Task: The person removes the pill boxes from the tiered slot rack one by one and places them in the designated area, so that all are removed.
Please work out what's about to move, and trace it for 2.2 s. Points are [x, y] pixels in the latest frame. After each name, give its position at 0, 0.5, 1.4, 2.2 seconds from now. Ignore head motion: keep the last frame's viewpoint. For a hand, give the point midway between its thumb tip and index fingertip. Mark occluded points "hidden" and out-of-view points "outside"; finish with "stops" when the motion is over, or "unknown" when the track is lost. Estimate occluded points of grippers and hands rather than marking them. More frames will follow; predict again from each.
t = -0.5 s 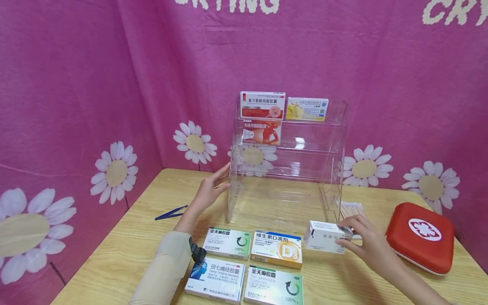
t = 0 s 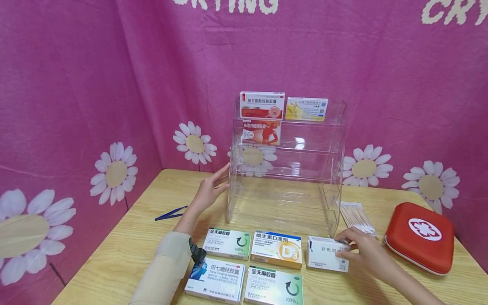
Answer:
right hand: [333, 245] [331, 245] [331, 246] [330, 219]

